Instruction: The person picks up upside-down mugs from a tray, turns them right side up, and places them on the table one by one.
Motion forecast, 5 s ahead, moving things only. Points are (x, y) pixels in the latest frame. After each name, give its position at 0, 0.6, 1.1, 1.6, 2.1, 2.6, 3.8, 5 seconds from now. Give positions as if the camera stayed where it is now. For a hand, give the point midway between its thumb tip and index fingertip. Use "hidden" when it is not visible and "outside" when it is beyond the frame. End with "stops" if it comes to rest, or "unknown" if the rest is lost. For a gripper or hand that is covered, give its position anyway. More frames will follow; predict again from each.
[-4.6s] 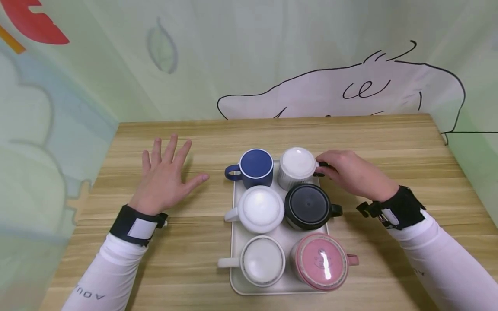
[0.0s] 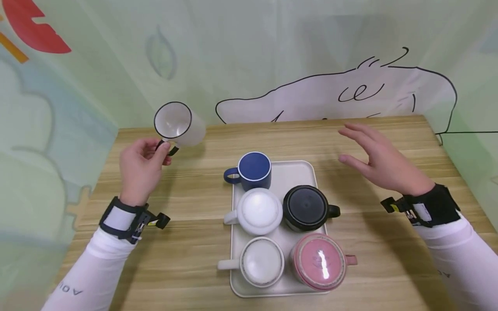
white mug with black handle and rim: (180, 124) (180, 139) (180, 143) (178, 145) stops
left hand: (160, 144) (159, 153) (159, 155) (157, 156) (155, 156) (155, 156) (188, 171) (202, 194)
right hand: (329, 145) (333, 158) (333, 161) stops

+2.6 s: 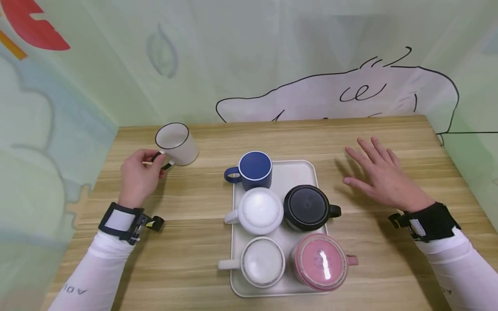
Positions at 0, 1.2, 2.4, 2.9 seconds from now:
left hand: (155, 155) (189, 170) (202, 194) (204, 188)

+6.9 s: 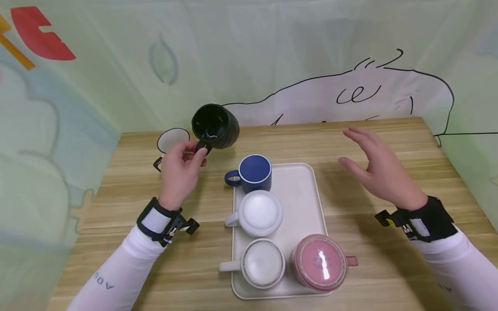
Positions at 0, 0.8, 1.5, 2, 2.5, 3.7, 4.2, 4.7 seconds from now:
black textured mug: (216, 126) (216, 143) (217, 148) stops
left hand: (197, 149) (196, 160) (197, 161) (196, 161) (196, 160) (197, 170) (200, 181) (201, 195)
right hand: (331, 146) (337, 163) (339, 167) unknown

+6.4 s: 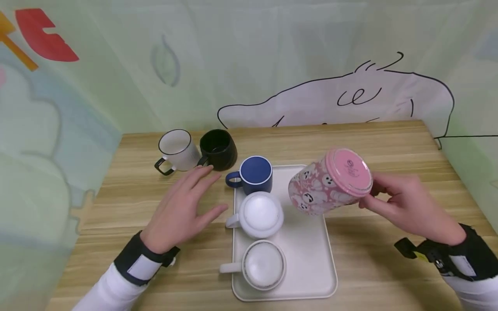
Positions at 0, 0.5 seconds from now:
pink ghost-patterned mug: (330, 182) (318, 125)
left hand: (214, 190) (227, 160)
right hand: (346, 193) (324, 144)

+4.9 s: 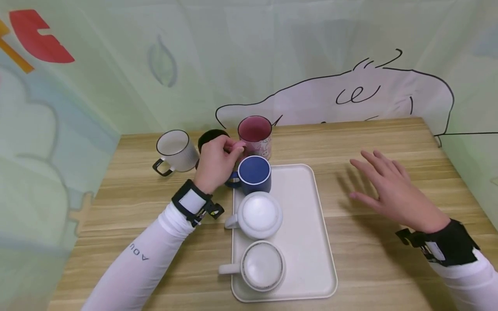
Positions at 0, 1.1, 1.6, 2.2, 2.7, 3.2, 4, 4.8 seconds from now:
blue mug: (254, 175) (254, 175) (254, 175) (254, 175) (255, 175) (257, 172) (272, 143) (282, 127)
left hand: (232, 148) (224, 149) (220, 159) (227, 175) (228, 176) (231, 175) (241, 153) (253, 148)

